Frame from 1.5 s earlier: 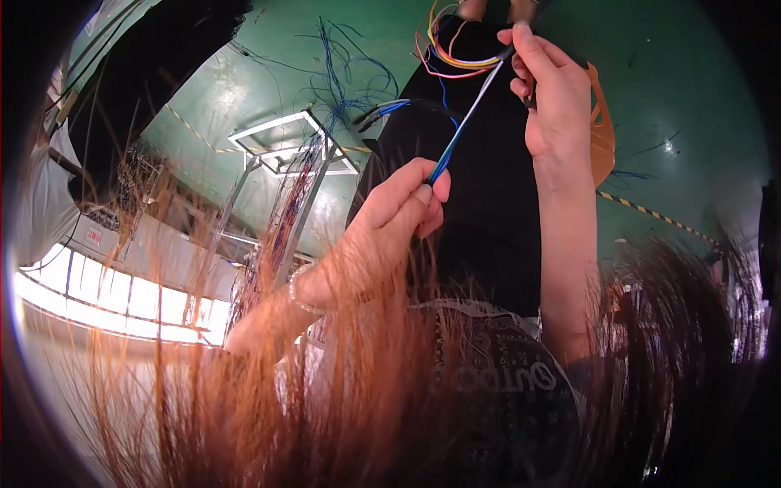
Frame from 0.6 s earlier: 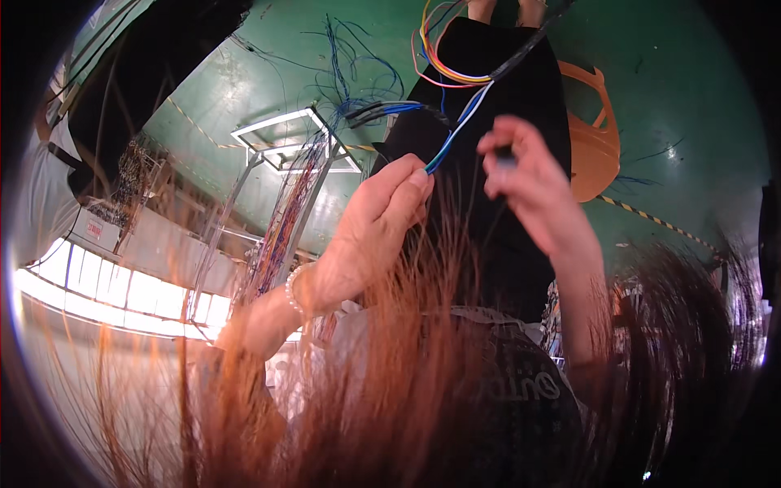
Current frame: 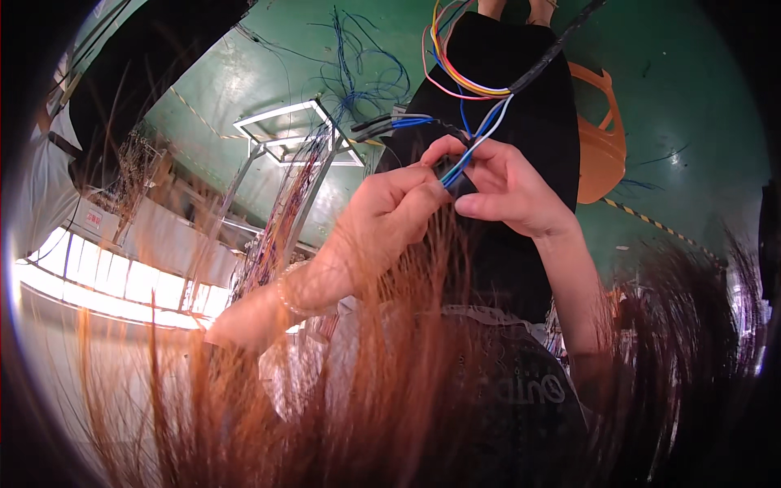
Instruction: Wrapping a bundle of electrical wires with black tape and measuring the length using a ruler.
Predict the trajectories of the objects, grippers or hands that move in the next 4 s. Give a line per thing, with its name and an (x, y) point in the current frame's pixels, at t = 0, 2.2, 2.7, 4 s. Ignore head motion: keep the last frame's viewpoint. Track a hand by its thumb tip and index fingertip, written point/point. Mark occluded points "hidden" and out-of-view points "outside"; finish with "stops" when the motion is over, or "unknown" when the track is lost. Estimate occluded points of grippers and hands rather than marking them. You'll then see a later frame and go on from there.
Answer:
multicolored wire harness: (508, 94) (510, 88) (528, 100) (541, 94)
black tape roll: (454, 174) (441, 136) (494, 167) (510, 176)
left hand: (432, 182)/(436, 213) (422, 139)/(474, 205) (456, 190)/(453, 211) (475, 162)/(479, 197)
right hand: (462, 207)/(429, 151) (480, 109)/(435, 93) (508, 189)/(472, 135) (506, 198)/(538, 138)

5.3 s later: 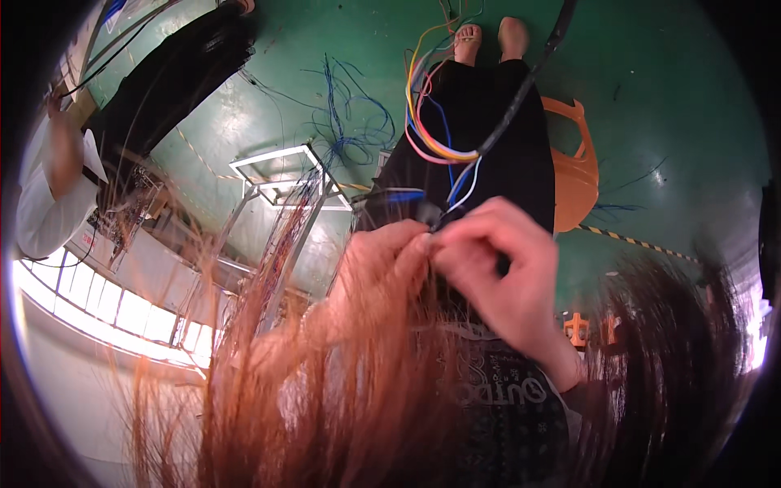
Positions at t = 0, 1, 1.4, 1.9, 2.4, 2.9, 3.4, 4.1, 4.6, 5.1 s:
multicolored wire harness: (477, 155) (420, 121) (450, 141) (455, 125) outside hidden hidden hidden hidden hidden
black tape roll: (449, 222) (397, 187) (409, 205) (547, 201) hidden hidden hidden hidden hidden hidden
left hand: (429, 239)/(437, 255) (380, 209)/(378, 232) (383, 210)/(386, 238) (380, 217)/(386, 232) unknown
right hand: (444, 255)/(448, 219) (432, 147)/(416, 149) (408, 212)/(387, 196) (533, 194)/(527, 197) (355, 19)/(377, 10) unknown

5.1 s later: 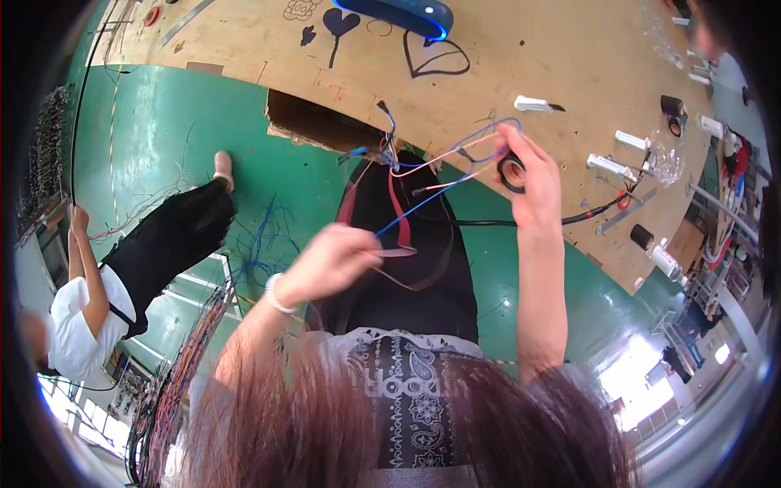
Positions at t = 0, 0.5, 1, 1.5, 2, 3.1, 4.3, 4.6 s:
multicolored wire harness: (421, 173) (469, 156) (510, 188) (543, 194) (545, 182) (557, 188) (565, 184) (568, 182)
black tape roll: (514, 172) (519, 190) (541, 190) (606, 149) (603, 128) (586, 122) (594, 119) (593, 123)
left hand: (373, 262)/(366, 261) (495, 174)/(499, 164) (563, 201)/(549, 145) (540, 164)/(533, 165) (536, 152)/(535, 162) (549, 140)/(547, 140) (553, 145)/(554, 142) (551, 141)/(554, 141)
right hand: (508, 138)/(497, 134) (523, 146)/(508, 144) (542, 155)/(537, 154) (586, 134)/(584, 109) (581, 114)/(574, 116) (563, 110)/(561, 107) (568, 105)/(573, 96) (567, 114)/(571, 105)

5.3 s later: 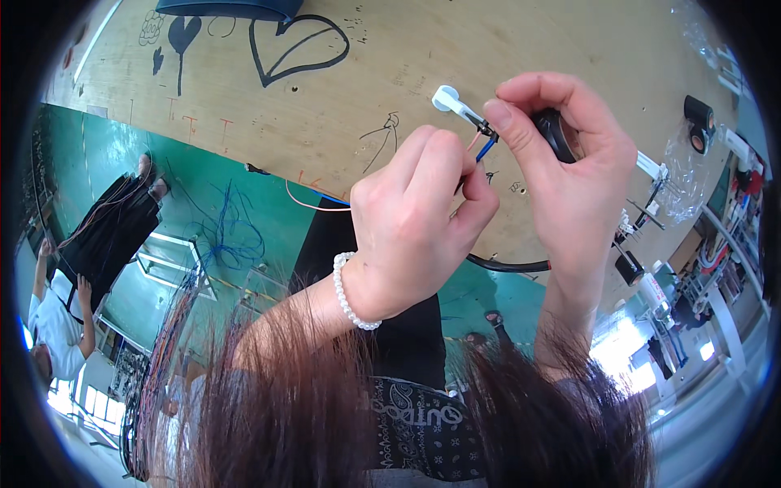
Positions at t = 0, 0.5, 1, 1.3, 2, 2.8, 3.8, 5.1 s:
multicolored wire harness: (476, 261) (455, 173) (464, 149) (448, 160) (454, 157) (461, 161) (463, 163) (447, 173)
black tape roll: (555, 135) (552, 185) (502, 230) (496, 228) (489, 260) (490, 184) (490, 189) (462, 171)
left hand: (467, 165)/(453, 175) (432, 174)/(421, 169) (455, 212)/(469, 191) (453, 213)/(467, 203) (451, 217)/(451, 209) (445, 171)/(438, 172) (449, 182)/(438, 156) (429, 184)/(430, 200)
right hand: (492, 111)/(509, 93) (569, 153)/(559, 128) (483, 270)/(535, 209) (469, 273)/(508, 225) (469, 304)/(499, 262) (473, 214)/(479, 145) (480, 223)/(469, 147) (488, 187)/(453, 155)

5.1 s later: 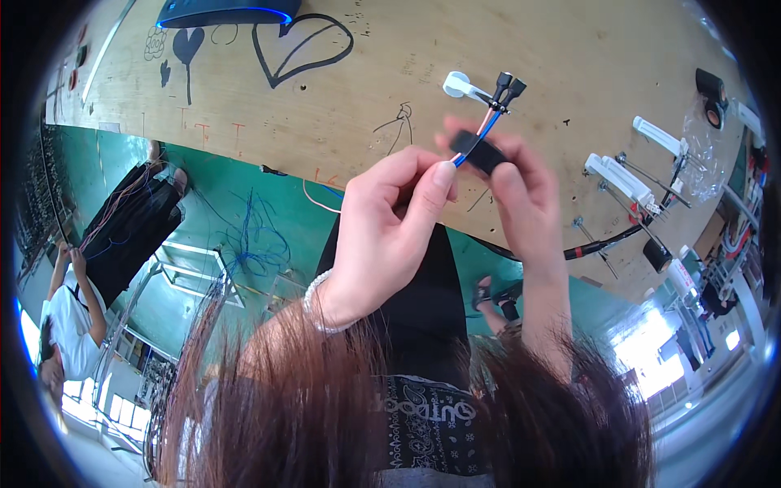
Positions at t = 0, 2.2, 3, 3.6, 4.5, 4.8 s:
multicolored wire harness: (464, 155) (437, 206) (454, 168) (461, 162) (421, 260) (411, 281)
black tape roll: (480, 152) (438, 164) (414, 232) (396, 217) (428, 226) (429, 273)
left hand: (446, 167)/(448, 185) (414, 242)/(420, 246) (419, 254)/(422, 249) (421, 262)/(425, 259) (394, 300)/(406, 302) (404, 304)/(404, 299)
right hand: (508, 166)/(469, 138) (474, 163)/(433, 127) (416, 267)/(434, 233) (394, 255)/(414, 241) (445, 235)/(418, 204) (387, 298)/(437, 261)

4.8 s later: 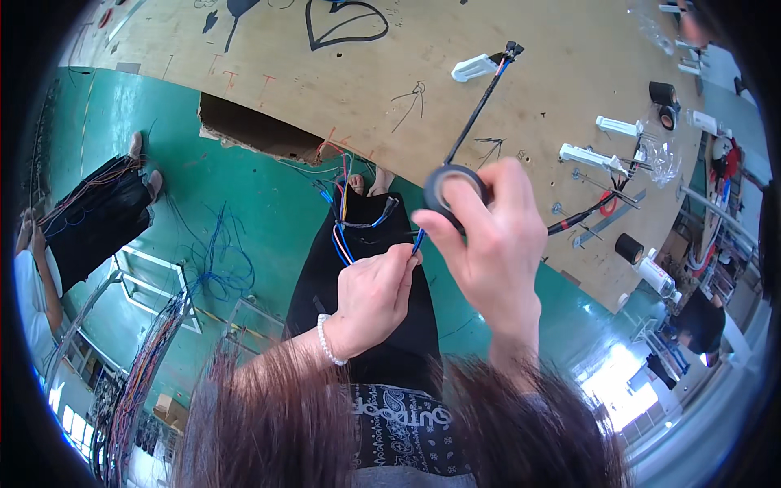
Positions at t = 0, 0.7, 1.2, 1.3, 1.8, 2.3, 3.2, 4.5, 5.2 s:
multicolored wire harness: (420, 237) (412, 249) (419, 229) (419, 227) (419, 229) (412, 241) (369, 286) (390, 288) (370, 311)
black tape roll: (455, 195) (435, 211) (424, 176) (437, 208) (424, 197) (400, 210) (377, 243) (399, 305) (365, 280)
left hand: (410, 264)/(412, 255) (404, 264)/(407, 256) (400, 253)/(405, 257) (398, 250)/(402, 253) (403, 254)/(409, 262) (402, 260)/(407, 263) (383, 304)/(387, 298) (370, 319)/(371, 318) (369, 326)/(373, 329)
right hand: (413, 221)/(460, 189) (420, 223)/(438, 211) (457, 171)/(432, 148) (468, 208)/(436, 182) (430, 194)/(421, 180) (420, 199)/(410, 178) (375, 277)/(391, 263) (402, 319)/(394, 296) (362, 285)/(373, 271)

